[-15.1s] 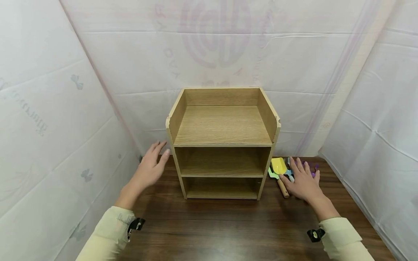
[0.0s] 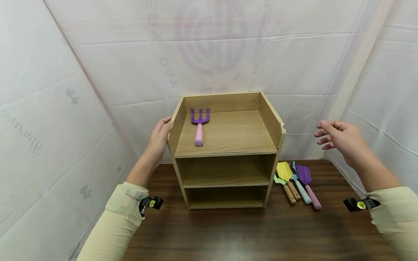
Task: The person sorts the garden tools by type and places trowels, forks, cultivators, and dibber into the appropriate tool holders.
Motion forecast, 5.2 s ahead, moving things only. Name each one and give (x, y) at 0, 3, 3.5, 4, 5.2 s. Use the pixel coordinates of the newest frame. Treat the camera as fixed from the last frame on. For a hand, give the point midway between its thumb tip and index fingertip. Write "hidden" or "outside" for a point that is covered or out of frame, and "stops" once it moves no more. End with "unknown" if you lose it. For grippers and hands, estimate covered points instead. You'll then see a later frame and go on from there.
right hand: (313, 125) (309, 197) unknown

